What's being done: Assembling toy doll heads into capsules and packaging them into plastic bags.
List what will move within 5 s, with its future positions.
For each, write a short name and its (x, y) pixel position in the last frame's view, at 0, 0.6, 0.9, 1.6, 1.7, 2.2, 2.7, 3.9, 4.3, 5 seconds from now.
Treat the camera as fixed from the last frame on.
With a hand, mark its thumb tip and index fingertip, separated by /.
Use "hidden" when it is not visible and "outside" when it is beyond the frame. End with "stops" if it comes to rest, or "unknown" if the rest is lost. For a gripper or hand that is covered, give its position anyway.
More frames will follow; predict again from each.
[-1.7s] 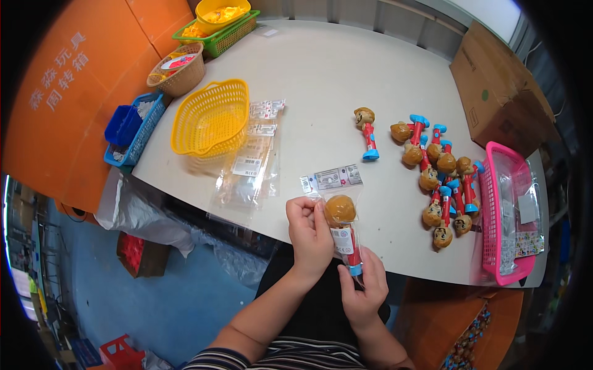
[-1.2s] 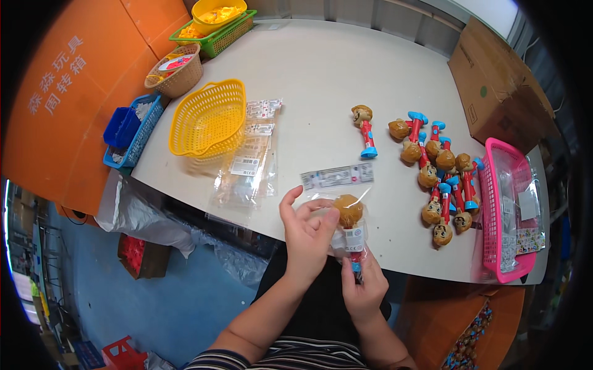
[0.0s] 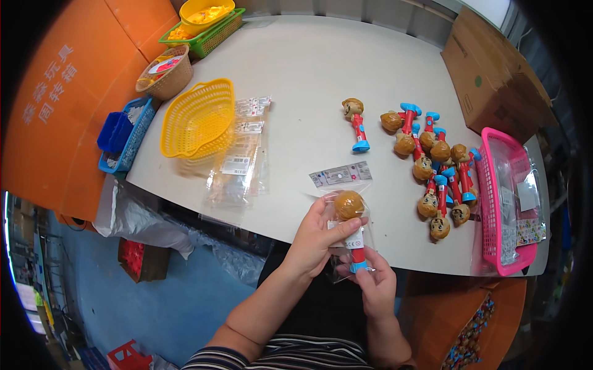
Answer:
toy doll in clear plastic bag: (351, 227) (349, 229) (345, 224) (356, 226) (359, 228) (356, 233) (336, 238) hidden hidden hidden
red toy doll with brown head and blue base: (441, 211) (441, 211) (441, 211) (441, 211) (441, 211) (441, 211) (441, 211) (441, 211) (441, 208) (387, 251)
left hand: (354, 217)/(349, 196) (342, 206)/(347, 193) (338, 203)/(335, 193) (344, 205)/(348, 188) (347, 206)/(349, 189) (338, 191)/(334, 187) (330, 239)/(320, 207) (237, 222)/(241, 217) (252, 242)/(247, 236) (371, 254)/(373, 214)
right hand: (359, 269)/(358, 246) (370, 265)/(351, 251) (395, 267)/(381, 246) (379, 263)/(372, 253) (376, 263)/(370, 251) (361, 272)/(369, 253) (344, 281)/(351, 258) (392, 270)/(390, 260) (435, 236)/(443, 225) (402, 259)/(405, 236)

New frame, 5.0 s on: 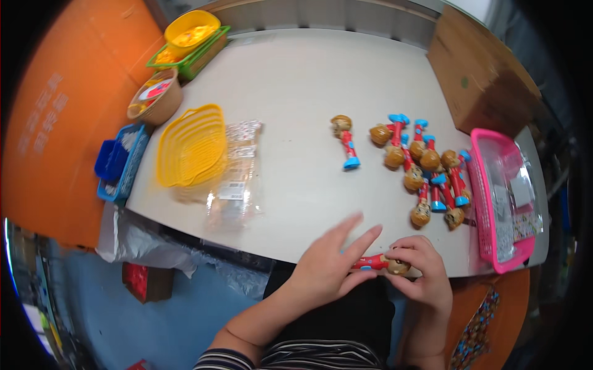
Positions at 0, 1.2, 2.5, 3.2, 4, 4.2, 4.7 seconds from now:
red toy doll with brown head and blue base: (383, 265) (360, 227) (373, 227) (371, 248) (364, 230) (360, 228) (352, 227)
clear plastic bag with printed header and barcode: (233, 190) (295, 192) (312, 194) (325, 185) (317, 181) (315, 188) (315, 193)
left hand: (367, 268)/(366, 232) (317, 234)/(313, 227) (332, 236)/(330, 231) (341, 230)/(341, 226) (344, 229)/(343, 223) (348, 233)/(348, 227) (341, 232)/(341, 225)
right hand: (398, 269)/(400, 248) (334, 236)/(348, 237) (358, 236)/(369, 233) (371, 257)/(370, 246) (372, 249)/(369, 240) (366, 252)/(359, 240) (363, 262)/(377, 245)

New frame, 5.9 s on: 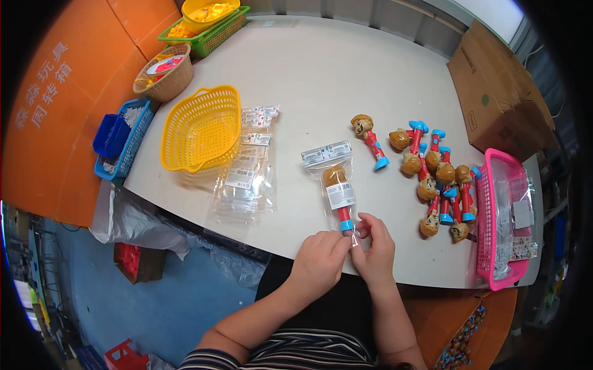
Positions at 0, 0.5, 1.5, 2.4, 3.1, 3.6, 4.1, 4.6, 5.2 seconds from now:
left hand: (346, 251)/(349, 244) (348, 250)/(347, 233) (361, 258)/(367, 250) (360, 260)/(365, 251) (361, 261)/(362, 255) (181, 161)/(190, 163) (284, 206)/(294, 182) (327, 251)/(345, 236) (318, 250)/(324, 242)
right hand: (349, 235)/(360, 216) (363, 241)/(369, 228) (373, 245)/(371, 234) (373, 242)/(374, 239) (370, 244)/(377, 241) (372, 244)/(386, 245) (371, 248)/(377, 247) (376, 246)/(371, 234) (371, 245)/(373, 240)

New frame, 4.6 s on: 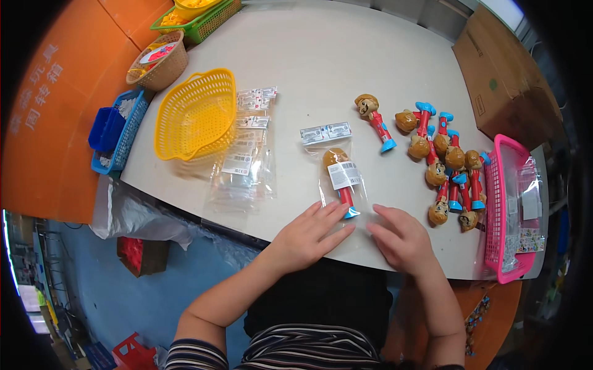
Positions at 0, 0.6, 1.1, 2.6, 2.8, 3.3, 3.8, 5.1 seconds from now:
left hand: (331, 240)/(350, 224) (321, 239)/(328, 231) (322, 234)/(325, 233) (321, 220)/(314, 213) (319, 222)/(312, 216) (320, 230)/(313, 216) (331, 228)/(319, 211) (333, 224)/(336, 216)
right hand: (382, 234)/(378, 222) (377, 233)/(379, 228) (374, 233)/(376, 234) (367, 223)/(368, 229) (369, 222)/(368, 225) (367, 232)/(363, 236) stops

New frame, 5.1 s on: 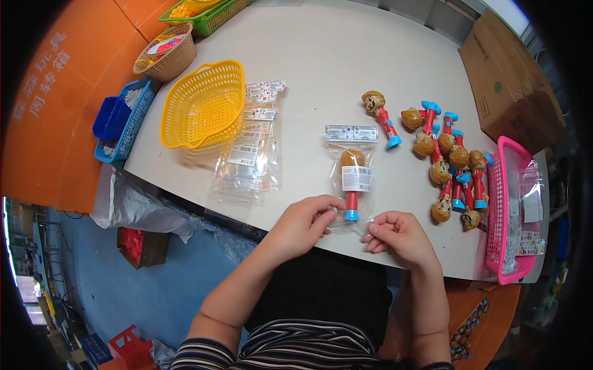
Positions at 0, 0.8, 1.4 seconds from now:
left hand: (337, 217)/(340, 210) (332, 210)/(318, 194) (231, 275)/(238, 251)
right hand: (373, 226)/(369, 229) (366, 235)/(364, 239) (432, 228)/(428, 229)

